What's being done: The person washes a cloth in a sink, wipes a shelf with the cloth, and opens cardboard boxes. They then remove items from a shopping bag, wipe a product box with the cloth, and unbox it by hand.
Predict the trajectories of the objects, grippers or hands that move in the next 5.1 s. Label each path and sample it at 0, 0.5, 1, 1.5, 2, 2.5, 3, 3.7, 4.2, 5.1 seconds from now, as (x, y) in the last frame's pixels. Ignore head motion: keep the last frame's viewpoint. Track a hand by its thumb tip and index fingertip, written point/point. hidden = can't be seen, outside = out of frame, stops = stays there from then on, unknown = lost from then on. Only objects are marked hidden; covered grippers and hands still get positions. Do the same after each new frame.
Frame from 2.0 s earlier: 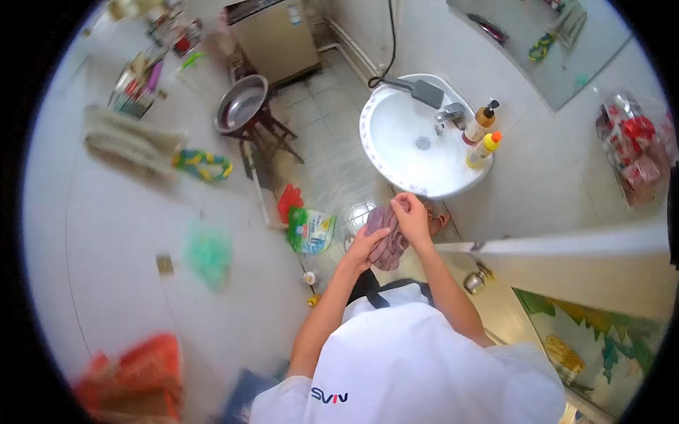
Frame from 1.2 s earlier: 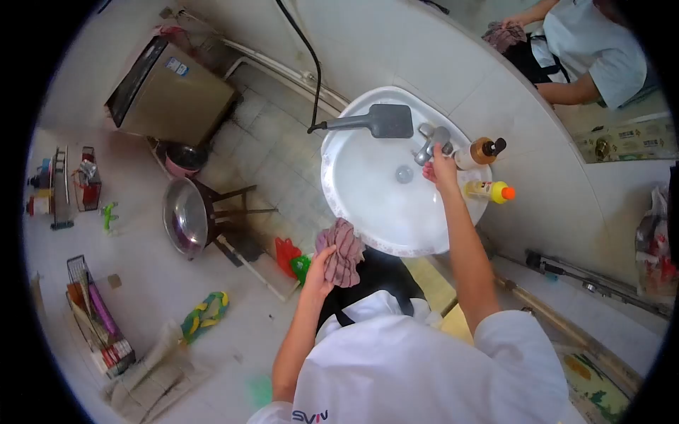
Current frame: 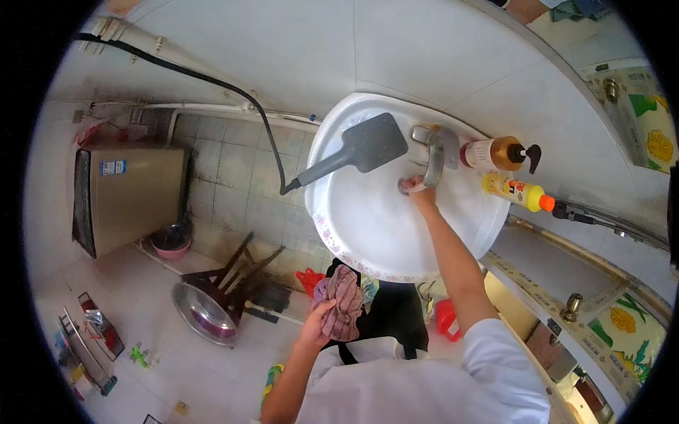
pink striped cloth: (342, 303) (346, 297) (351, 292) (380, 237) (426, 216) (428, 226) (443, 221) (424, 224) (412, 211) (409, 197)
gray and purple cloth: (323, 290) (328, 284) (333, 278) (369, 225) (386, 194) (388, 193) (393, 204) (421, 216) (412, 203) (410, 210)
left hand: (332, 301)/(340, 290) (338, 295)/(345, 280) (339, 289)/(344, 278) (375, 229)/(373, 220) (379, 190)/(384, 183) (380, 203)/(368, 186) (383, 183)/(382, 188) (413, 220)/(398, 219) (393, 200)/(387, 185) (399, 197)/(394, 195)
right hand: (403, 182)/(410, 184) (406, 179)/(411, 175) (407, 183)/(414, 181) (419, 194)/(409, 199) (430, 214)/(432, 203) (440, 222)/(452, 205) (410, 194)/(407, 192) (434, 213)/(445, 199) (430, 202)/(441, 192) (405, 200)/(408, 197)

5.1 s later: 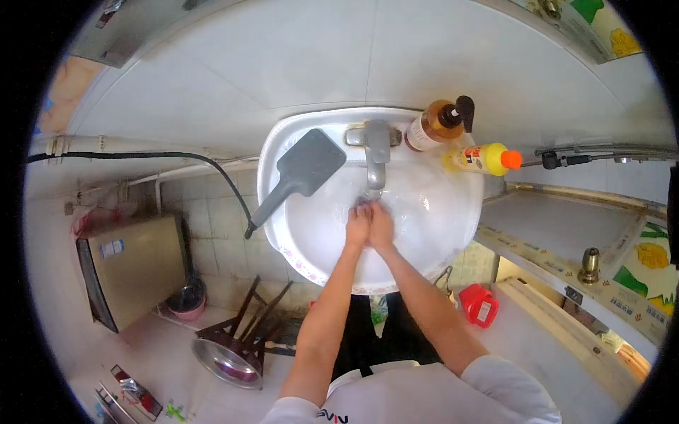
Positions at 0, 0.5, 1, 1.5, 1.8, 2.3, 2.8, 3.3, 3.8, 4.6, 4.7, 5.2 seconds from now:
pink striped cloth: (367, 205) (374, 214) (376, 239) (365, 228) (375, 219) (376, 223) (372, 247) (354, 219) (366, 216) (353, 222) (371, 242) (355, 217)
left hand: (361, 207)/(358, 206) (364, 219)/(352, 215) (366, 219)/(365, 225) (361, 216)/(367, 217) (367, 216)/(354, 209) (364, 219)/(355, 216) (359, 219)/(369, 222) (348, 213)/(360, 213) (364, 214)/(363, 213) (350, 217)/(363, 216) (366, 223)/(360, 222) (350, 218)/(365, 215)
right hand: (366, 208)/(370, 203) (379, 202)/(391, 195) (379, 195)/(381, 201) (367, 205)/(366, 210) (385, 200)/(396, 191) (385, 190)/(397, 186) (366, 202)/(366, 204) (361, 211)/(358, 212) (369, 207)/(376, 210) (359, 210)/(357, 219) (367, 200)/(371, 207) (359, 212)/(358, 217)

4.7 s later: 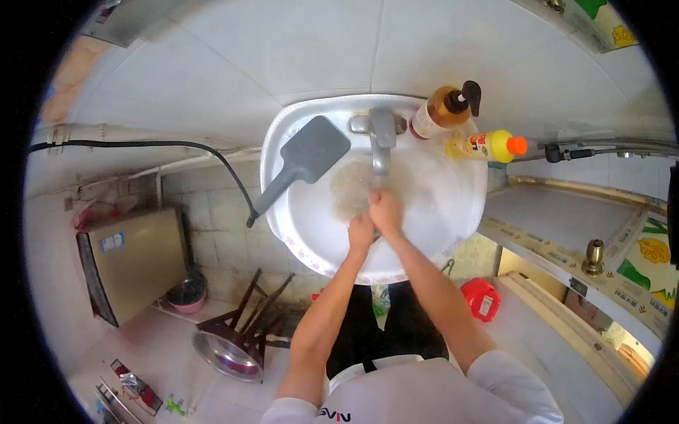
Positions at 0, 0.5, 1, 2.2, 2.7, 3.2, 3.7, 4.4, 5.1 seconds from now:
pink striped cloth: (376, 230) (359, 205) (366, 220) (374, 211) (374, 208) (383, 226) (371, 222) (388, 227) (381, 230)
gray and purple cloth: hidden hidden (366, 220) (379, 198) (367, 206) (381, 223) (372, 216) (387, 222) hidden
left hand: (369, 212)/(363, 212) (354, 207)/(369, 204) (355, 202)/(367, 202) (366, 197)/(371, 201) (373, 202)/(378, 204) (396, 225)/(396, 228) (379, 226)/(371, 223) (380, 230)/(395, 235) (393, 233)/(385, 234)
right hand: (371, 188)/(375, 196) (364, 200)/(362, 205) (368, 200)/(368, 205) (385, 195)/(381, 192) (390, 201)/(386, 194) (372, 212)/(376, 205) (386, 197)/(388, 180) (391, 206)/(369, 199) (375, 200)/(375, 205)

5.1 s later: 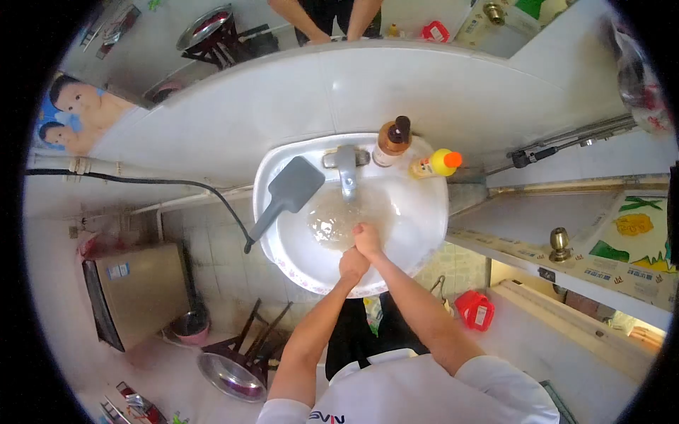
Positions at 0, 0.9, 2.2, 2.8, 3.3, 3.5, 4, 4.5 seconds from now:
pink striped cloth: (359, 249) (366, 268) (552, 291) (633, 251) (648, 197) (651, 171) (627, 99) (584, 34)
gray and purple cloth: hidden hidden (554, 289) (634, 250) (650, 194) (651, 165) (626, 90) (581, 27)
left hand: (368, 250)/(363, 253) (381, 270)/(375, 274) (550, 309)/(552, 288) (634, 240)/(632, 246) (645, 191)/(640, 194) (651, 171)/(646, 163) (627, 99)/(621, 94) (590, 40)/(582, 34)
right hand: (351, 224)/(353, 228) (350, 242)/(347, 246) (556, 291)/(545, 290) (635, 257)/(634, 256) (655, 193)/(653, 195) (654, 165)/(652, 166) (630, 94)/(627, 89) (580, 24)/(577, 24)

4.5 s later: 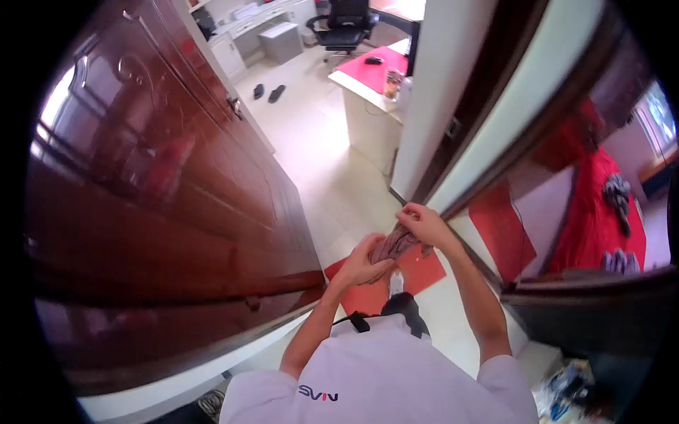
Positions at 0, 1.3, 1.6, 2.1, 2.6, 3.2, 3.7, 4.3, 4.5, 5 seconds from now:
pink striped cloth: (396, 245) (232, 69) (186, 75) (172, 111) (158, 129) (158, 128) (195, 77) (178, 72) (206, 53) (209, 50)
left hand: (393, 265)/(388, 240) (225, 76)/(230, 76) (193, 80)/(186, 88) (226, 71)/(222, 76) (220, 76)/(216, 80) (217, 82)/(214, 86) (225, 75)/(221, 79) stops
right hand: (399, 217)/(405, 217) (219, 62)/(219, 62) (189, 66)/(186, 66) (166, 114)/(162, 115) (161, 128)/(155, 133) (158, 126)/(165, 127) (198, 77)/(190, 78) (180, 70)/(170, 72) (211, 50)/(201, 52) (208, 50)/(198, 53)

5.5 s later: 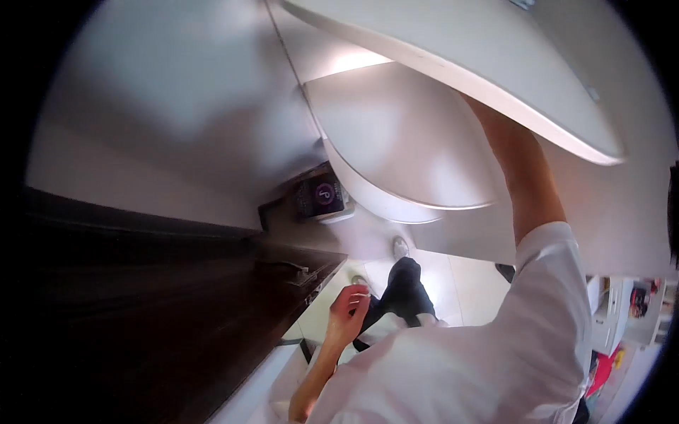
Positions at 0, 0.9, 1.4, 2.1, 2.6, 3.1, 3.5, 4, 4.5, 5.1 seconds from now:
pink striped cloth: (457, 187) (314, 88) (408, 70) (401, 147) (426, 212) (350, 156) (410, 210) (406, 148) (331, 136) (404, 135)
dark brown wooden door: (170, 313) (170, 313) (170, 313) (170, 313) (170, 313) (170, 313) (170, 313) (263, 285) (253, 280) (249, 312)
left hand: (367, 299)/(366, 289) (367, 304)/(365, 295) (362, 307)/(361, 300) (381, 320)/(381, 313) (403, 316)/(403, 311) (374, 317)/(373, 312) (380, 309)/(381, 305) (328, 262)/(320, 269) (328, 286)/(323, 289) (319, 334)/(312, 337)
right hand: (474, 96)/(483, 80) (315, 97)/(327, 79) (417, 81)/(422, 69) (367, 156)/(380, 132) (423, 212)/(430, 194) (337, 154)/(354, 141) (405, 217)/(407, 209) (401, 143)/(417, 134) (320, 138)/(330, 127) (401, 139)/(409, 131)

